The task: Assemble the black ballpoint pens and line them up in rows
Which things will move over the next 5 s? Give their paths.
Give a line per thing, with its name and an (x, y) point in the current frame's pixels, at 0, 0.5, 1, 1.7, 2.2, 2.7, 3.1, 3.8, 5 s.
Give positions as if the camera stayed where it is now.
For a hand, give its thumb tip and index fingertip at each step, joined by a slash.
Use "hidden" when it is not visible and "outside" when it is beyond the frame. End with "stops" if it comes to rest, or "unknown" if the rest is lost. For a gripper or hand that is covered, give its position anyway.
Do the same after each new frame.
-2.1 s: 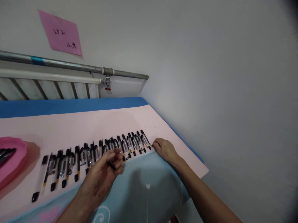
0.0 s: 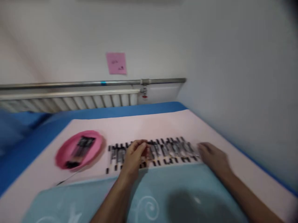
black ballpoint pen: hidden hidden (81, 137) (134, 151) (137, 154) (137, 152) (137, 152) (137, 151) (148, 152)
clear and black pen cap: hidden hidden hidden hidden hidden hidden (120, 154) (121, 154) (102, 148)
left hand: (141, 142)/(143, 141) (78, 145)/(77, 145) (84, 137)/(83, 135) (125, 137)/(126, 136) (126, 141)/(129, 139) (126, 139)/(128, 140) (126, 140)/(129, 141) (126, 140)/(129, 140) (100, 134)/(100, 136)

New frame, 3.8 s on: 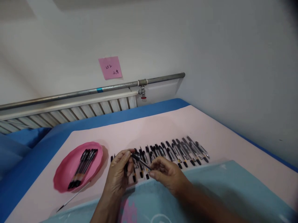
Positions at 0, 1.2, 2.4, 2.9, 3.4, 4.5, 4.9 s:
black ballpoint pen: (143, 163) (157, 162) (204, 149) stops
thin ink refill: hidden (113, 152) (179, 172) (210, 139) (206, 147) stops
clear and black pen cap: (126, 168) (105, 162) (158, 171) (150, 168) (153, 171) (167, 181) (179, 183)
left hand: (130, 151)/(133, 151) (102, 147)/(102, 149) (165, 156)/(164, 158) (155, 154)/(153, 151) (160, 156)/(158, 158) (171, 168)/(169, 159) (176, 167)/(173, 160)
right hand: (150, 170)/(150, 171) (159, 161)/(160, 167) (198, 168)/(190, 168) (218, 151)/(211, 149) (216, 149)/(212, 152) (220, 155)/(216, 156) (194, 182)/(188, 180)

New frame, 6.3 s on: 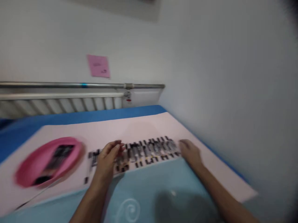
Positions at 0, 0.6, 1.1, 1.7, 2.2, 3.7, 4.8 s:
black ballpoint pen: hidden hidden hidden (115, 151) (114, 162) (101, 157) (104, 152)
clear and black pen cap: hidden hidden hidden (116, 139) (76, 148) hidden hidden
left hand: (119, 144)/(119, 141) (52, 156)/(54, 156) (52, 155)/(54, 159) (113, 150)/(112, 148) (79, 141)/(80, 141) (96, 144)/(100, 143) (79, 141)/(79, 143)
right hand: (182, 142)/(179, 142) (125, 148)/(122, 148) (121, 154)/(116, 156) (110, 162)/(110, 161) (114, 167)/(115, 172) (111, 157)/(111, 163) (117, 156)/(118, 158)

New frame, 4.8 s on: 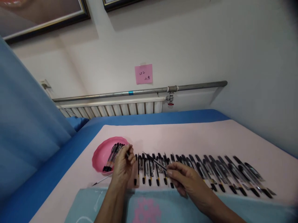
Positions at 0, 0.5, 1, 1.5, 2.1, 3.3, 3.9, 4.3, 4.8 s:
black ballpoint pen: (159, 165) (160, 171) (147, 145) (137, 142) (130, 141) stops
thin ink refill: hidden (140, 152) (120, 149) (116, 150) (124, 151) (132, 140) (129, 139) stops
clear and black pen cap: hidden hidden (107, 154) (106, 155) (114, 153) (121, 153) (122, 154) (123, 153) (123, 148)
left hand: (132, 145)/(131, 146) (132, 146)/(131, 147) (113, 143)/(111, 146) (112, 144)/(111, 146) (119, 143)/(118, 145) (123, 144)/(126, 142) (126, 144)/(128, 143) (125, 144)/(128, 143) (121, 140)/(126, 138)
right hand: (168, 170)/(168, 173) (166, 174)/(165, 178) (154, 149)/(154, 153) (140, 143)/(140, 141) (132, 148)/(130, 152) (137, 140)/(136, 142) (141, 142)/(139, 144) (143, 144)/(142, 147) (129, 151)/(127, 149)

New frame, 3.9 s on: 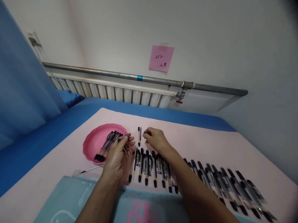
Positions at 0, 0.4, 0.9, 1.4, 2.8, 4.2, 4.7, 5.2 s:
clear and black pen cap: (124, 149) (125, 148) (128, 142) (146, 133) stops
clear and black pen cap: hidden hidden hidden hidden (113, 131) (99, 137) stops
left hand: (128, 136)/(130, 134) (128, 135)/(131, 136) (125, 130)/(130, 129) (101, 131)/(101, 129) (110, 126)/(113, 127) (108, 127)/(112, 125) stops
right hand: (144, 136)/(141, 138) (144, 138)/(143, 141) (132, 145)/(129, 142) (147, 135)/(147, 136) (130, 147)/(129, 151) (127, 141)/(128, 148) (125, 144)/(126, 142) (125, 142)/(124, 145)

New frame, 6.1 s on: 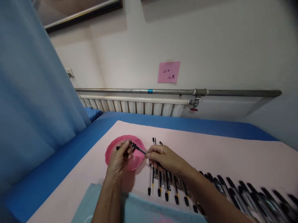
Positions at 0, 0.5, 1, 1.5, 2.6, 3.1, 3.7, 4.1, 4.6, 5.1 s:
black ballpoint pen: (142, 152) (167, 145) (163, 147) (160, 147) stops
thin ink refill: hidden (130, 147) (137, 151) (138, 152) (164, 147) (163, 147) (165, 148) stops
clear and black pen cap: (120, 149) (112, 152) (117, 152) (119, 152) (133, 153) (134, 153) (142, 159) (143, 160) (143, 158) (142, 152)
left hand: (130, 141)/(130, 141) (119, 141)/(118, 142) (124, 141)/(123, 142) (125, 143)/(125, 143) (142, 146)/(143, 145) (143, 147)/(144, 145) (144, 147)/(146, 145) (147, 147)/(149, 146) (146, 148)/(146, 147) (147, 145)/(152, 143)
right hand: (147, 155)/(149, 159) (169, 145)/(167, 146) (164, 146)/(163, 147) (162, 147)/(160, 148) (165, 149)/(164, 144) (164, 149)/(162, 146) (148, 157)/(143, 158) (159, 148)/(156, 149) (168, 154)/(167, 157) (154, 157)/(149, 156)

